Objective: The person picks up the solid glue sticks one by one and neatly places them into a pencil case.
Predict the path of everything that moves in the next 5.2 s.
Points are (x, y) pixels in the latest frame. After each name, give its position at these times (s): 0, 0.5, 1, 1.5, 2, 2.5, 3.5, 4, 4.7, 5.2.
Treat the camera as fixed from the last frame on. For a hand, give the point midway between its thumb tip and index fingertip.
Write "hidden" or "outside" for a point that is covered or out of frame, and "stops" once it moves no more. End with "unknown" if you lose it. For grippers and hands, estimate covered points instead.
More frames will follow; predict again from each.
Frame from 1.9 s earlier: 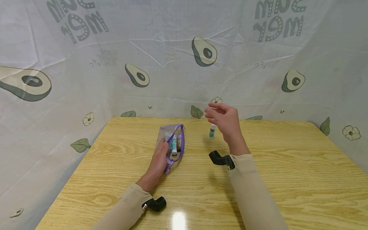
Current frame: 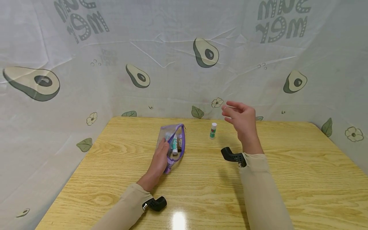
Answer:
green glue stick with white cap: (213, 130) (213, 130) (213, 130) (214, 131) (214, 131) (213, 130) (212, 130) (208, 129) (207, 119) (207, 115)
right hand: (228, 104) (224, 111) (220, 117) (216, 123) (216, 127) (215, 128) (214, 128) (210, 127) (208, 117) (207, 114)

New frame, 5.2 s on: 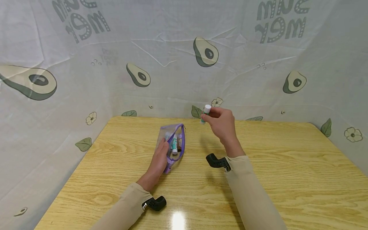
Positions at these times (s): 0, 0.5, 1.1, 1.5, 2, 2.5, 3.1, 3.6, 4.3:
green glue stick with white cap: (206, 114) (199, 117) (184, 123) (179, 126) (181, 127) (185, 131) (186, 138) (186, 138) (181, 142)
right hand: (206, 113) (200, 116) (185, 123) (180, 125) (182, 126) (186, 128) (188, 136) (187, 137) (186, 140)

